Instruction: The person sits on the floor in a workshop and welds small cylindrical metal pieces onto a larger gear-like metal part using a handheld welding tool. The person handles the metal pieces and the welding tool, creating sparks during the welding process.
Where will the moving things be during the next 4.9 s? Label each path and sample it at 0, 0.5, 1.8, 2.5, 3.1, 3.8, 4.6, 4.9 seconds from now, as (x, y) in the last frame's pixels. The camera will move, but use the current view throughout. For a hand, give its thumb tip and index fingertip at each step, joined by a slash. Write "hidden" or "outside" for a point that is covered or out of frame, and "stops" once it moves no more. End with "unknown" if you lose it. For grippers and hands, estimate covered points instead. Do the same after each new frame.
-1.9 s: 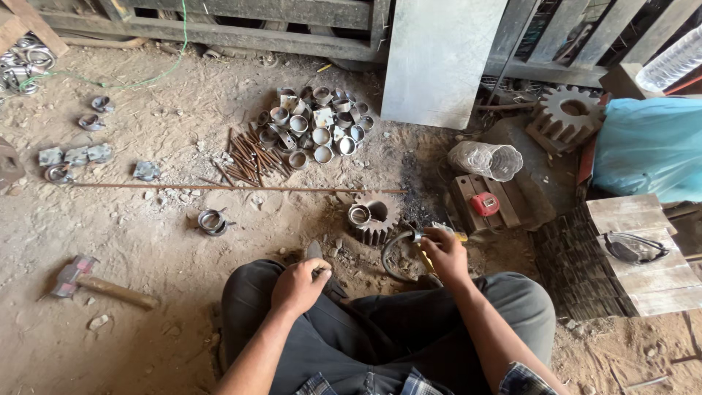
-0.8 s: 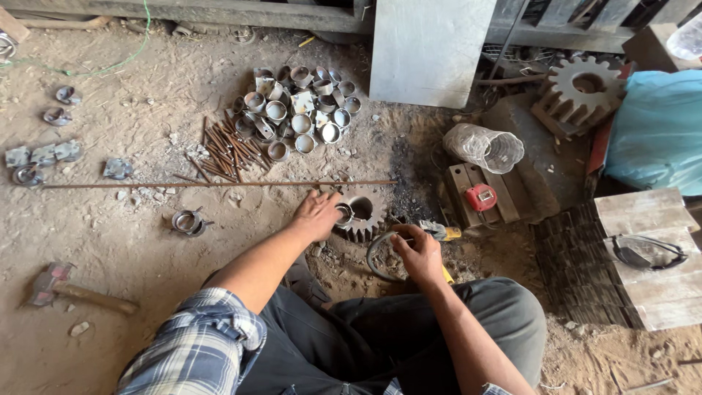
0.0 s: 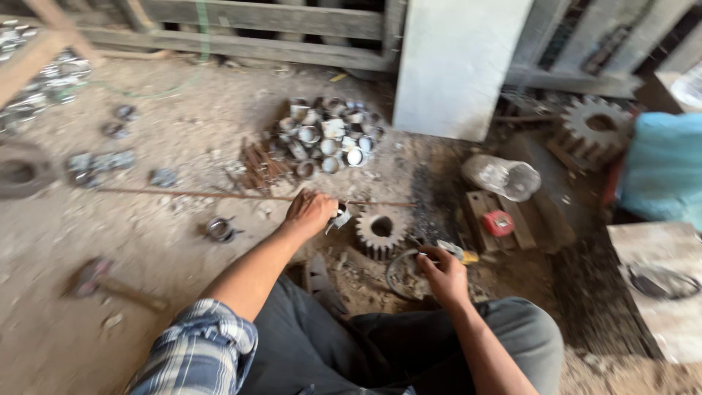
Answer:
metal ring assembly with pin: (339, 214) hidden (243, 263) stops
metal cylinder with flat tab: (294, 147) (294, 147) (294, 147) (294, 147) (294, 147) (303, 161) (367, 234) (367, 234)
left hand: (332, 208)/(329, 211) (232, 242)/(220, 231) (259, 290)/(254, 288) (260, 282)/(253, 282) (297, 182)/(293, 183) (315, 162)/(311, 162) (351, 263)/(345, 251) (302, 239)/(293, 250)
right hand: (421, 256)/(421, 250) (421, 265)/(423, 258) (411, 272)/(415, 264) (400, 264)/(403, 256) (395, 263)/(394, 257) (397, 266)/(399, 261) (404, 252)/(404, 245) (402, 259)/(405, 251)

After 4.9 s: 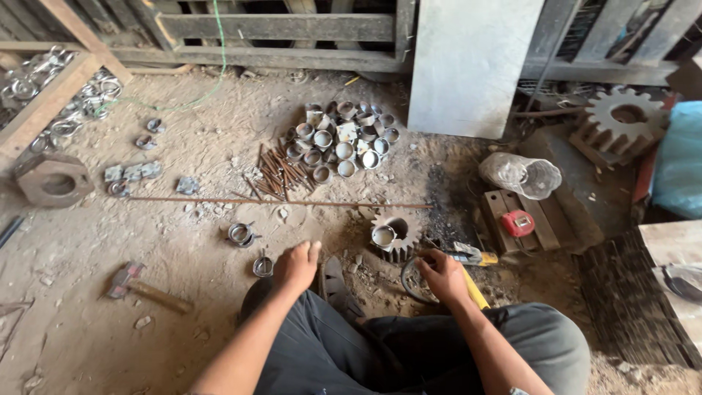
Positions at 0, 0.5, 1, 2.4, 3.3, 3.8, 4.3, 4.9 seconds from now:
left hand: (319, 242)/(311, 252) (283, 213)/(276, 217) (284, 190)/(271, 198) (392, 294)/(392, 294) (378, 290)/(378, 290) (372, 288)/(371, 289) (367, 289)/(371, 302) (369, 295)/(370, 309)
right hand: (418, 260)/(422, 252) (419, 257)/(419, 250) (424, 276)/(426, 272) (433, 276)/(432, 273) (422, 270)/(423, 261) (437, 249)/(435, 247) (536, 182)/(541, 173) (529, 182)/(529, 181)

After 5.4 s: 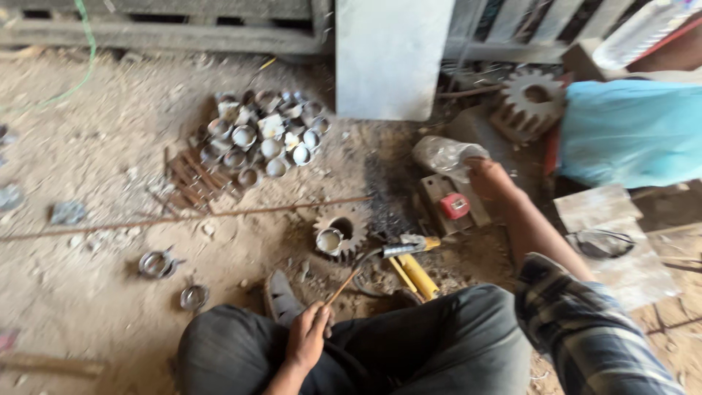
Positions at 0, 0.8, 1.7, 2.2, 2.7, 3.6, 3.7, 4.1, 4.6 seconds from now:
short rusty rod: (342, 286) (342, 290) (356, 295) (357, 304) (365, 302) (361, 299) (363, 297) (359, 292) (376, 197)
small metal ring: hidden hidden hidden hidden (351, 329) (344, 311) (343, 310) (339, 294) (338, 299)
left hand: (326, 307)/(331, 319) (324, 306)/(330, 320) (339, 311)/(343, 318) (343, 318)/(346, 322) (342, 314)/(343, 310) (357, 316)/(351, 306) (358, 314)/(353, 307) (340, 299)/(343, 298) (343, 306)/(347, 302)
right hand: (469, 170)/(464, 161) (457, 171)/(452, 166) (374, 297)/(377, 276) (384, 290)/(386, 274) (363, 325)/(359, 316) (376, 285)/(375, 281) (374, 287)/(373, 285) (380, 284)/(379, 281) (402, 206)/(399, 197)

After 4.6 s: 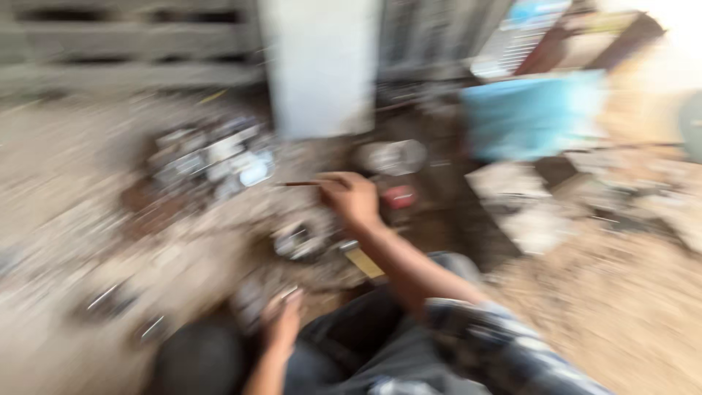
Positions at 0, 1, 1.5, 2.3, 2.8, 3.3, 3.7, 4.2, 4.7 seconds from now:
short rusty rod: (303, 183) hidden hidden (313, 221) (302, 225) (300, 228) (301, 229) (300, 231) (300, 235)
small metal ring: (290, 293) (295, 293) (294, 292) (294, 296) (280, 250) stops
left hand: (295, 297)/(299, 295) (301, 291)/(301, 294) (301, 287)/(302, 288) (304, 289)/(305, 291) (285, 250)/(280, 248) (282, 251)/(276, 250) stops
right hand: (325, 186)/(323, 181) (345, 250)/(338, 246) (331, 255)/(325, 250) (324, 212)/(323, 207) (316, 214)/(316, 210) (315, 216)/(313, 214) stops

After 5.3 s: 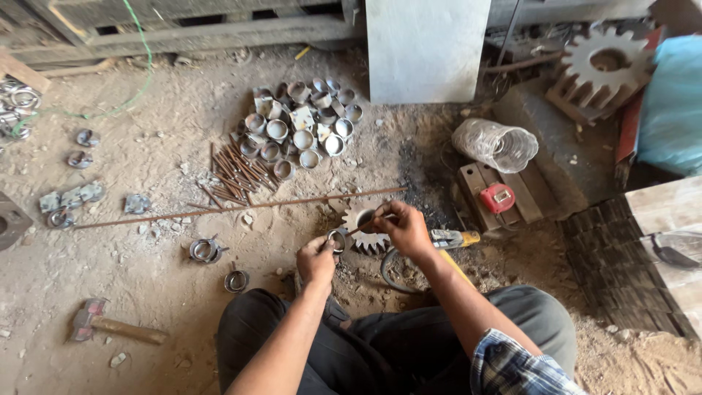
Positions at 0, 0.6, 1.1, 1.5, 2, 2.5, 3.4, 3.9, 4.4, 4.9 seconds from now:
metal cylinder with flat tab: (337, 240) (347, 265) (357, 266) (342, 299) (347, 301) (356, 291) (352, 285) (349, 290) stops
short rusty rod: (360, 228) (375, 252) (382, 256) (371, 269) stops
small metal ring: (337, 240) (349, 253) (362, 253) (347, 280) (354, 282) (360, 275) (358, 270) (354, 274) stops
left hand: (332, 243)/(331, 237) (341, 258)/(340, 247) (345, 306)/(318, 279) (349, 321)/(317, 270) (355, 321)/(325, 270) (357, 310)/(340, 263) (366, 302)/(343, 255) (361, 308)/(340, 262) stops
right hand: (376, 221)/(374, 219) (385, 255)/(386, 252) (410, 262)/(410, 260) (401, 268)/(400, 266) (403, 270)/(402, 267) (405, 260)/(406, 263) (406, 264)/(405, 261) (403, 266)/(402, 262) (399, 267)/(395, 267) (400, 265)/(397, 267)

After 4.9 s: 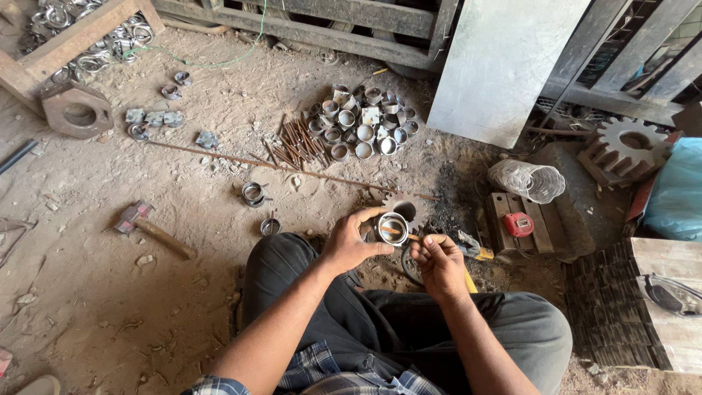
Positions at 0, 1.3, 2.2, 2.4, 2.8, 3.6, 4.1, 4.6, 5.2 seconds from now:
metal cylinder with flat tab: (393, 228) (388, 230) (377, 260) (380, 260) (377, 264) (387, 262) (250, 182) stops
short rusty rod: (407, 235) (404, 239) (398, 262) (402, 261) (397, 265) (408, 263) (344, 222) (269, 174) (272, 175)
small metal ring: (393, 229) (388, 231) (378, 261) (381, 261) (377, 265) (387, 263) (250, 182) stops
left hand: (394, 251)/(386, 210) (389, 252)/(380, 213) (385, 277)/(382, 243) (385, 281)/(379, 246) (383, 280)/(376, 247) (393, 277)/(386, 247) (269, 189)/(258, 177) (264, 195)/(244, 172) (266, 197)/(246, 173)
right hand: (431, 239)/(427, 240) (424, 244)/(423, 242) (416, 258)/(414, 257) (417, 260)/(414, 258) (413, 263)/(411, 260) (413, 261)/(411, 262) (571, 207)/(557, 207) (602, 224)/(590, 192) (596, 225)/(584, 191)

